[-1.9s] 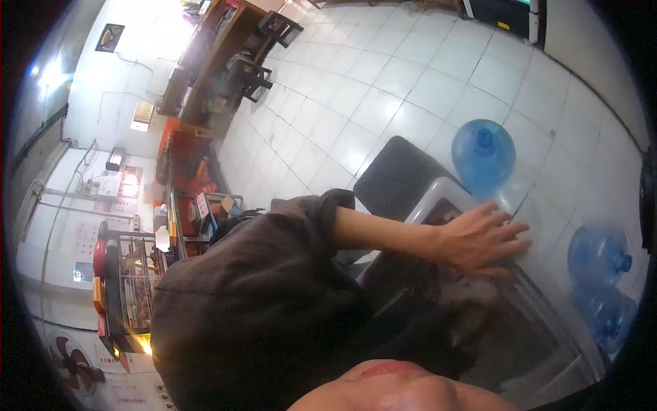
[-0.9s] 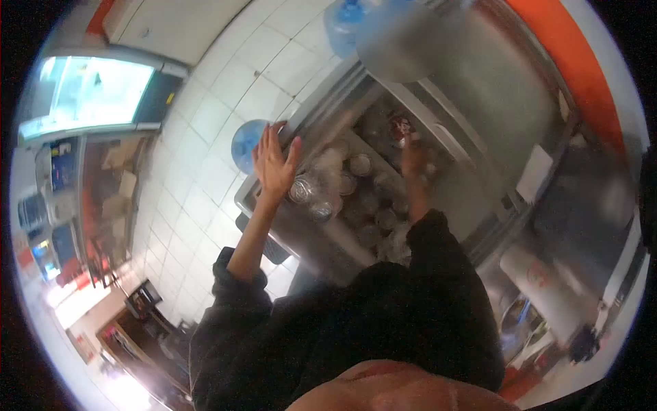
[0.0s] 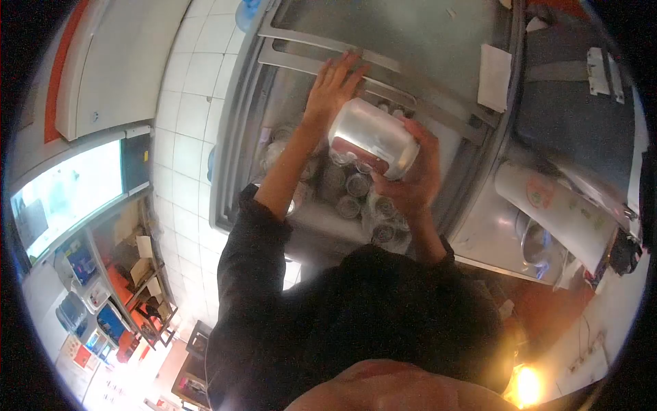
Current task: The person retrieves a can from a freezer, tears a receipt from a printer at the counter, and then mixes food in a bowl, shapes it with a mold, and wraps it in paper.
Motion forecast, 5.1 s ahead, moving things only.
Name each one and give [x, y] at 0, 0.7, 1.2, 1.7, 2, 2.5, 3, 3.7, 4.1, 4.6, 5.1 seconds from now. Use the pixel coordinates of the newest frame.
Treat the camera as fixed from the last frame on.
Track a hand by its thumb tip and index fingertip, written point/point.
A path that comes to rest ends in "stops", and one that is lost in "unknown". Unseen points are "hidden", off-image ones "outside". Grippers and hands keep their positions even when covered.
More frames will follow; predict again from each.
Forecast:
red and white drink can: [374, 139] [445, 181] [300, 275] [208, 327] [201, 324] [127, 294] [66, 218] hidden hidden hidden hidden
sliding glass freezer lid: [385, 46] [361, 120] [351, 186] [356, 160] [356, 160] [356, 160] [356, 160] [356, 160] [356, 160] hidden hidden
left hand: [359, 90]/[367, 65] [356, 173]/[351, 166] [323, 271]/[321, 260] [229, 323]/[225, 314] [194, 337]/[191, 324] [123, 322]/[105, 303] [71, 222]/[59, 207] unknown
right hand: [377, 167]/[408, 123] [453, 215]/[468, 171] [313, 301]/[320, 283] [212, 341]/[202, 320] [194, 323]/[191, 318] [126, 267]/[133, 264] [101, 178]/[105, 169] [197, 105]/[204, 103] outside outside unknown

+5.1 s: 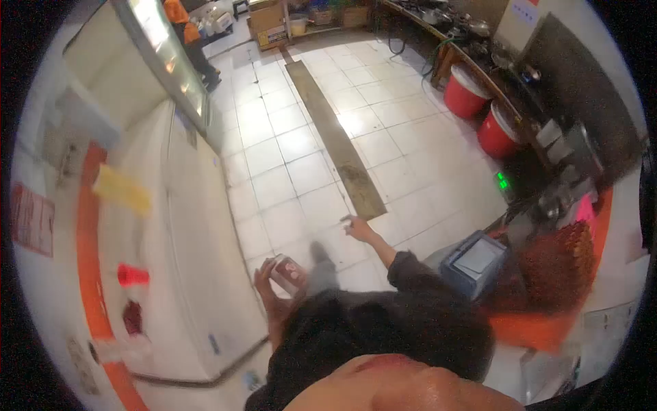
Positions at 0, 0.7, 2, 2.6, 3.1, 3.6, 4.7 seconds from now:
red and white drink can: [286, 275] [307, 66] [240, 17] [210, 20] [194, 23] [172, 38] [161, 49]
left hand: [307, 284]/[274, 262] [306, 76]/[305, 53] [238, 15]/[235, 18] [208, 18]/[204, 21] [195, 18]/[190, 22] [173, 36]/[171, 40] [164, 47]/[158, 51]
right hand: [346, 230]/[343, 224] [305, 59]/[303, 72] [244, 17]/[241, 21] [212, 20]/[210, 25] [195, 22]/[194, 29] [175, 34]/[175, 38] [167, 42]/[167, 44]

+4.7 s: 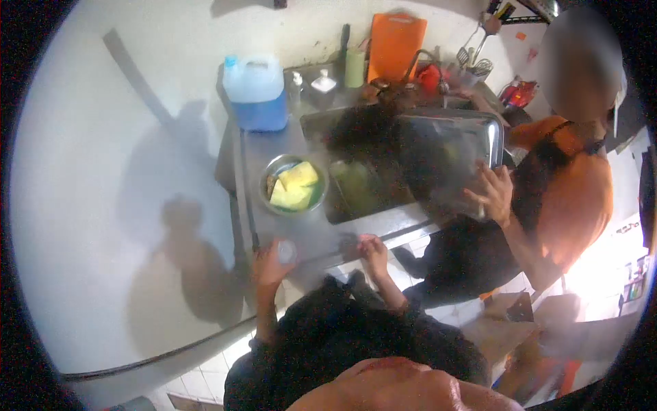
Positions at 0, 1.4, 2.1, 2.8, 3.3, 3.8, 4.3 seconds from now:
red and white drink can: [282, 253] [265, 259] hidden hidden hidden hidden hidden
left hand: [297, 259]/[280, 242] [273, 269]/[246, 252] unknown
right hand: [365, 240]/[361, 237] [311, 272]/[307, 262] [239, 395]/[237, 394] [206, 376]/[207, 372] outside outside outside

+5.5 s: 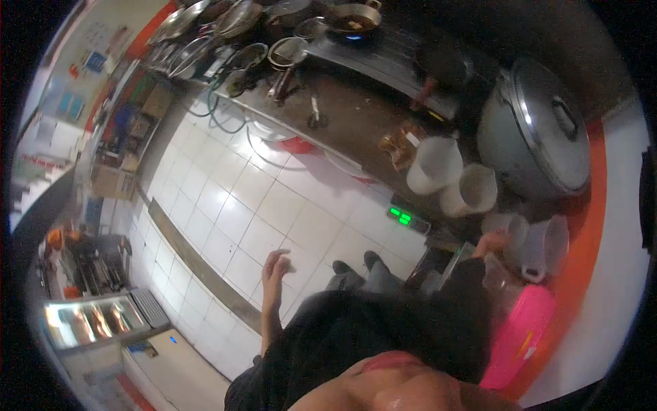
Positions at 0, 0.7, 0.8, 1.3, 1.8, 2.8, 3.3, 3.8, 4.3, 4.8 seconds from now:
red and white drink can: hidden hidden hidden hidden hidden [85, 294] [85, 294] [85, 296] [74, 279] [73, 272]
translucent plastic measuring jug: [505, 234] [186, 200] [135, 239] [109, 292] [101, 312] [79, 283] [76, 268] [70, 274] [67, 278] [64, 275]
left hand: [282, 259]/[288, 254] [201, 327]/[202, 322] [183, 329]/[184, 324] [141, 307]/[137, 305] [128, 314]/[128, 315] [99, 299]/[99, 297] [81, 284]/[81, 286] [84, 292]/[83, 297] [73, 277]/[73, 280] [72, 271]/[72, 273]
right hand: [500, 228]/[504, 230] [253, 192]/[255, 181] [189, 225]/[188, 217] [137, 278]/[138, 278] [122, 304]/[119, 305] [89, 273]/[88, 271] [84, 258]/[84, 257] [77, 266]/[77, 267] [74, 274]/[74, 274] [69, 270]/[69, 270]

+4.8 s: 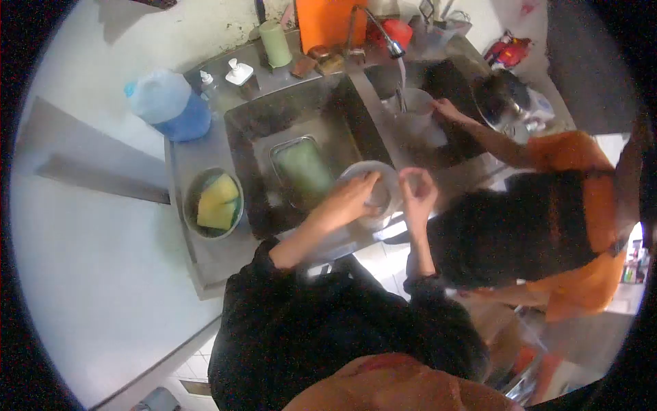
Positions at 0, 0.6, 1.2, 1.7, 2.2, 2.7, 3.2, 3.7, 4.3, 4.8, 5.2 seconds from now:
red and white drink can: [374, 197] [379, 95] hidden hidden hidden hidden hidden hidden hidden hidden hidden
translucent plastic measuring jug: [370, 192] [388, 82] [380, 86] [379, 88] [344, 132] hidden hidden hidden hidden hidden hidden
left hand: [375, 213]/[374, 174] [312, 211]/[309, 196] [297, 237]/[291, 225] [294, 259]/[290, 248] [265, 341]/[258, 332] outside outside outside [142, 395]/[149, 397] [116, 384]/[118, 384] [102, 374]/[104, 376]
right hand: [403, 174]/[405, 170] [406, 84]/[408, 91] [406, 77]/[407, 86] [404, 91]/[407, 95] [250, 325]/[245, 323] [300, 330]/[299, 325] [202, 353]/[202, 350] [162, 387]/[161, 385] [124, 357]/[122, 354] [111, 356]/[111, 351] [92, 342]/[92, 338]

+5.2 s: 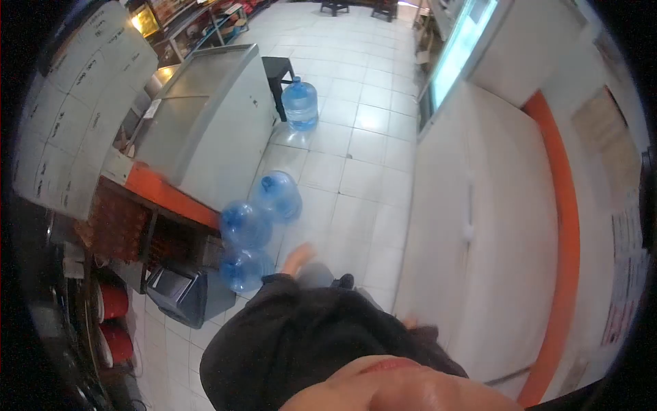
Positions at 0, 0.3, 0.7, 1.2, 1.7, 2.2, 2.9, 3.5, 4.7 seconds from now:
left hand: [313, 252]/[308, 246] [261, 219]/[259, 226] [305, 86]/[304, 90] [260, 66]/[258, 67] [297, 17]/[297, 22] [300, 3]/[301, 6] outside outside outside
right hand: [402, 307]/[407, 302] [396, 141]/[401, 135] [399, 171]/[404, 169] [378, 45]/[381, 42] [368, 42]/[369, 44] [354, 10]/[355, 9] outside outside outside

